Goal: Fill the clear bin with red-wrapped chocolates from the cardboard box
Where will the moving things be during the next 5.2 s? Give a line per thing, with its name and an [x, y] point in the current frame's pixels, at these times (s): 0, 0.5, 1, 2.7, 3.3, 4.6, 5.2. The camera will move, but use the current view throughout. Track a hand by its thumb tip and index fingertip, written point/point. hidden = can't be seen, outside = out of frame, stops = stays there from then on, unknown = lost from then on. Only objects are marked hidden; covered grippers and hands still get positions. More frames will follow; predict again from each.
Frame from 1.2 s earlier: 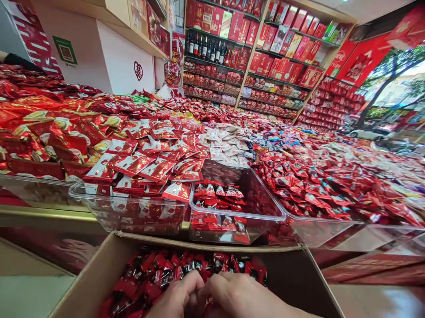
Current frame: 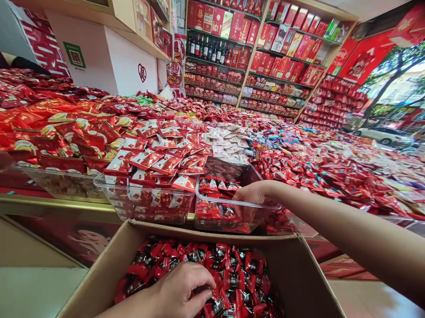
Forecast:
right hand: [245, 226]/[240, 221] [240, 220]/[231, 217] [238, 218]/[233, 217] [237, 222]/[228, 215] [237, 225]/[226, 215] unknown

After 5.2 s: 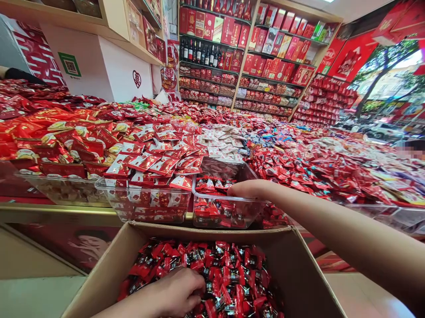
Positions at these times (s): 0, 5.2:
left hand: [196, 299]/[201, 300] [262, 206]/[256, 219]

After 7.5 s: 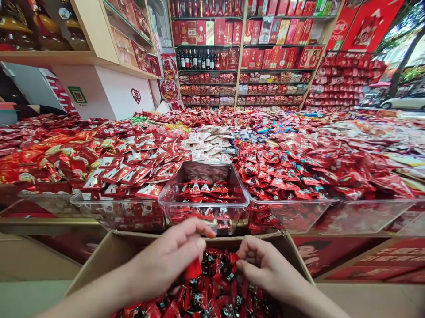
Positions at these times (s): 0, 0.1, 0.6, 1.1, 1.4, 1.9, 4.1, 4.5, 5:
red and black wrapped chocolate: [232, 263] [224, 267] [202, 279] [205, 212] [208, 196] [207, 195] [198, 192] [189, 205] [165, 274]
left hand: [204, 240]/[210, 238] [212, 277]/[212, 262] [199, 297]/[182, 313] [178, 280]/[184, 295] [184, 302]/[189, 309] [185, 309]/[195, 313] [183, 298]/[190, 300] [174, 289]/[188, 281] [162, 295]/outside
right hand: [240, 266]/[242, 265] [231, 264]/[236, 263] [203, 287]/[203, 268] [207, 225]/[218, 223] [210, 201]/[212, 193] [213, 214]/[209, 211] [197, 188]/[209, 195] [173, 195]/[192, 197] [155, 282]/[169, 273]

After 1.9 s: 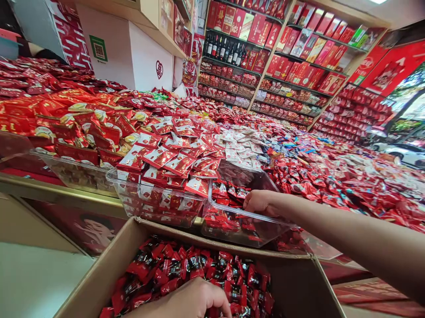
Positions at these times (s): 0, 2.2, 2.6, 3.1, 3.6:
red and black wrapped chocolate: [242, 198] [248, 195] [260, 212] [232, 288] [256, 198]
left hand: outside [219, 307]/[220, 308] [231, 303]/[232, 292] [238, 316]/outside outside
right hand: [246, 219]/[243, 215] [252, 192]/[256, 201] [248, 198]/[256, 203] [238, 301]/[236, 287] [263, 199]/[264, 197]

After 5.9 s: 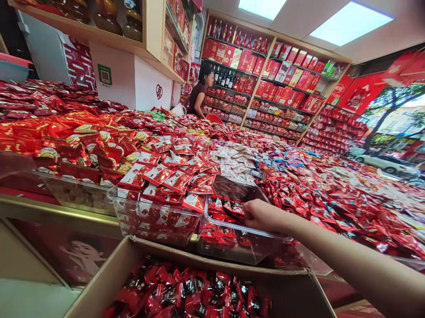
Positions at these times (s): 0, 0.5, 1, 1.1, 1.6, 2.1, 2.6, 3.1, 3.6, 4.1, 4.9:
red and black wrapped chocolate: hidden hidden hidden [224, 299] [233, 314] [239, 210] [239, 212] [240, 214] hidden hidden hidden
right hand: [251, 220]/[250, 222] [247, 229]/[246, 234] [251, 216]/[248, 218] [257, 241]/[253, 243] [243, 311]/[241, 317] [251, 211]/[247, 212] [250, 236]/[246, 235] [248, 252]/[243, 250] [239, 243]/[232, 231] [238, 243]/[238, 241] [247, 238]/[240, 238]

